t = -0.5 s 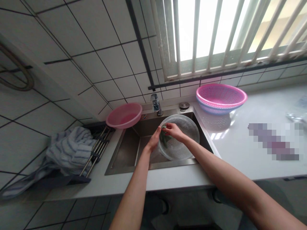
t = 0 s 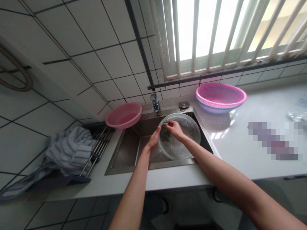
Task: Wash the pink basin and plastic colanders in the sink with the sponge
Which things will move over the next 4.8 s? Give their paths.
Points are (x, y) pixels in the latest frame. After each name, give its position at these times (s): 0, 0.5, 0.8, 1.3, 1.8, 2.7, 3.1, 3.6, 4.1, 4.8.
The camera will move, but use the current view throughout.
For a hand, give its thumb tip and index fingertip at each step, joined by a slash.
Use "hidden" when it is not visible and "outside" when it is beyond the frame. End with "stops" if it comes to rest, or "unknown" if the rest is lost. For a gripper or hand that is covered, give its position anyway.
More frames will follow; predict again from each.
green scouring sponge: (165, 132) (165, 130) (164, 134) (163, 136) (162, 138) (166, 130) (164, 132) (162, 139) (163, 142) (166, 133)
right hand: (163, 126)/(164, 126) (163, 125)/(163, 126) (160, 129)/(161, 131) (159, 135)/(161, 137) (157, 138)/(160, 139) (161, 128)/(161, 129) (160, 130)/(161, 131) (158, 138)/(160, 138) (161, 143)/(164, 143) (161, 130)/(163, 131)

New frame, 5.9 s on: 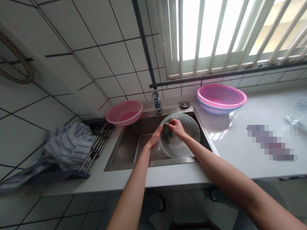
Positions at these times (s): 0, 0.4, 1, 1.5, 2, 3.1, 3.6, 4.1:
green scouring sponge: (168, 130) (168, 129) (165, 135) (166, 134) (159, 136) (159, 134) (160, 135) (167, 127)
right hand: (165, 126)/(165, 126) (164, 126)/(165, 126) (162, 132)/(163, 132) (161, 132)/(161, 131) (159, 139)/(160, 138) (159, 135)/(161, 135) (159, 134)/(161, 134) (163, 125)/(164, 125)

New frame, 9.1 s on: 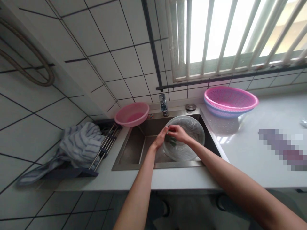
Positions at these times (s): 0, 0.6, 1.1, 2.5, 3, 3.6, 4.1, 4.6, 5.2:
green scouring sponge: (172, 138) (168, 137) (172, 137) (174, 133) (175, 136) (172, 140) (174, 133) (175, 132) (170, 139)
right hand: (167, 132)/(168, 132) (166, 135)/(166, 135) (167, 133)/(168, 133) (171, 126)/(171, 127) (171, 129)/(170, 129) (166, 134)/(166, 133) (170, 127)/(171, 127) (172, 126)/(171, 126) (167, 133)/(166, 132)

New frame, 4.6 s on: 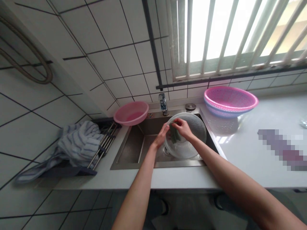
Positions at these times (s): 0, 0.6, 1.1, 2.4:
green scouring sponge: (174, 132) (169, 138) (173, 134) (172, 137)
left hand: (168, 126)/(170, 123) (166, 126)/(168, 123) (167, 127)/(169, 124) (172, 134)/(173, 130)
right hand: (171, 126)/(170, 126) (166, 132)/(165, 132) (169, 127)/(169, 128) (166, 136)/(166, 136)

